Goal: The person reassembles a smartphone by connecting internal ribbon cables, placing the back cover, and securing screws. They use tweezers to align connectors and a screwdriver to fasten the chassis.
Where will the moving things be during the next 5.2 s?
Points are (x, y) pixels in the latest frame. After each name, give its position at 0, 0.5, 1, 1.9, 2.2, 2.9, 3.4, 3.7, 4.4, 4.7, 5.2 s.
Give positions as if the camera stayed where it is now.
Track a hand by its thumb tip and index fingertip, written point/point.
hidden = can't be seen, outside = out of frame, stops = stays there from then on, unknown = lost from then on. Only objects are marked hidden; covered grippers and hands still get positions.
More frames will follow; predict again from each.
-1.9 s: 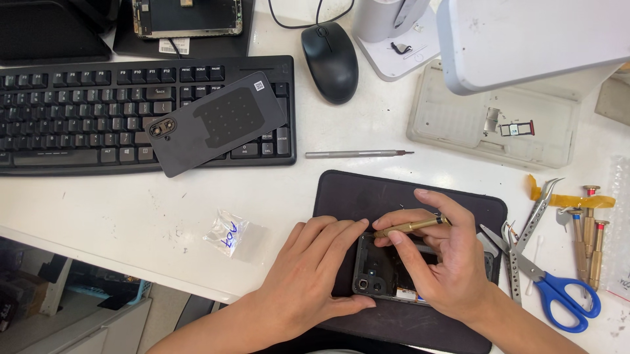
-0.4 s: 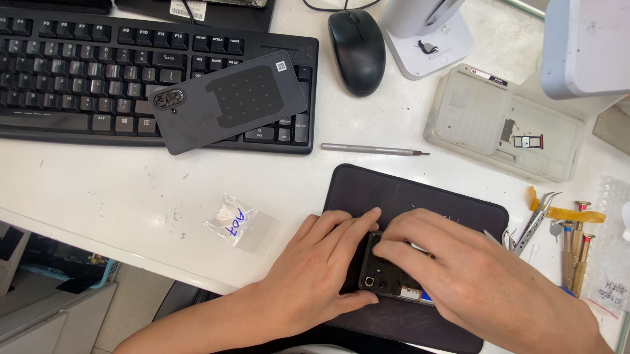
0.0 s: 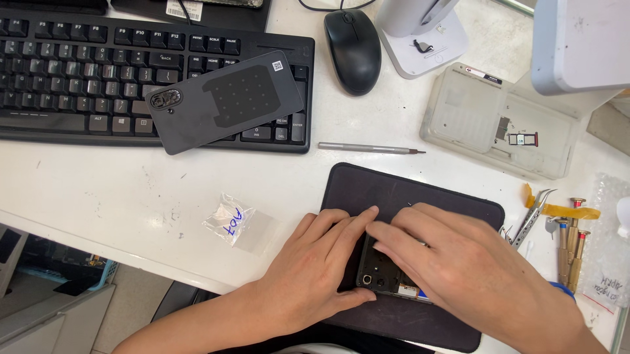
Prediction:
gold precision screwdriver: hidden hidden hidden hidden hidden (466, 216) (469, 211) (459, 217) (420, 222) stops
left hand: (368, 303)/(371, 211) (367, 301)/(369, 207) (367, 302)/(367, 207) (368, 302)/(368, 204) (368, 300)/(366, 206) (372, 302)/(370, 207) (372, 303)/(369, 209) (370, 302)/(370, 209) (372, 301)/(375, 220) (372, 302)/(373, 229) (371, 303)/(372, 233)
right hand: (392, 259)/(378, 226) (387, 260)/(376, 225) (395, 260)/(371, 217) (388, 257)/(373, 212) (396, 266)/(372, 211) (454, 216)/(493, 177) (462, 211)/(505, 168) (454, 217)/(496, 170) (416, 225)/(442, 179) (412, 224)/(438, 177) (410, 224)/(437, 177)

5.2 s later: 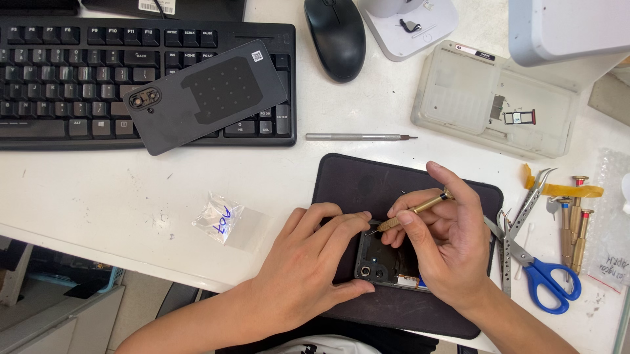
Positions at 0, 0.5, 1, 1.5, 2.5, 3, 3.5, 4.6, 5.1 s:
gold precision screwdriver: (411, 211) (410, 212) (407, 212) (406, 212) (416, 208) (413, 211) (408, 231) hidden hidden
left hand: (367, 297)/(365, 227) (368, 296)/(366, 234) (367, 298)/(359, 246) (369, 297)/(361, 241) (366, 296)/(364, 234) (368, 295)/(363, 228) (363, 295)/(368, 224) (362, 294)/(365, 229) (360, 294)/(360, 230)
right hand: (405, 215)/(431, 166) (404, 215)/(427, 166) (402, 216)/(424, 166) (400, 217)/(421, 165) (413, 211)/(434, 164) (410, 212)/(432, 165) (401, 233)/(426, 198) (390, 258)/(364, 223) (381, 258)/(367, 230)

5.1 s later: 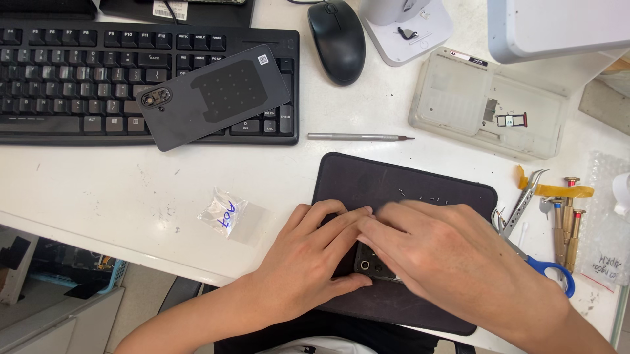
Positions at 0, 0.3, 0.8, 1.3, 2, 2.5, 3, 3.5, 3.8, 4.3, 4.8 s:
gold precision screwdriver: hidden hidden hidden hidden hidden hidden (431, 238) (610, 123) (526, 178) (516, 179) (506, 189)
left hand: (363, 288)/(363, 226) (365, 289)/(365, 224) (366, 286)/(368, 219) (367, 288)/(367, 209) (366, 291)/(367, 203) (365, 287)/(364, 204) (365, 287)/(367, 206) stops
right hand: (383, 252)/(370, 225) (385, 259)/(363, 227) (376, 249)/(382, 225) (390, 245)/(370, 215) (369, 241)/(363, 209) (378, 250)/(361, 213) (415, 257)/(431, 198) (604, 117)/outside (524, 175)/(552, 129) (502, 182)/(522, 139) (500, 191)/(523, 148)

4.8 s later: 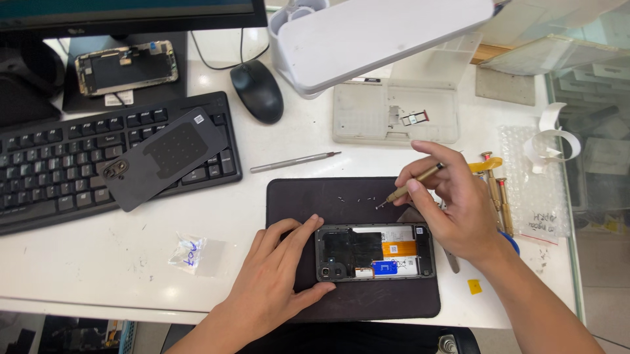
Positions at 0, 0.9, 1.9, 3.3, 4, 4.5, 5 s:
gold precision screwdriver: (413, 182) (353, 229) (347, 234) hidden hidden hidden hidden
left hand: (331, 292)/(314, 218) (324, 264)/(314, 258) (326, 265)/(313, 260) (333, 292)/(314, 222) (332, 295)/(312, 222) (333, 294)/(305, 215) (333, 295)/(305, 213)
right hand: (411, 184)/(414, 146) (355, 231)/(353, 193) (349, 237)/(346, 198) (335, 287)/(305, 272) (327, 278)/(314, 258) (319, 281)/(321, 264) (333, 283)/(324, 267)

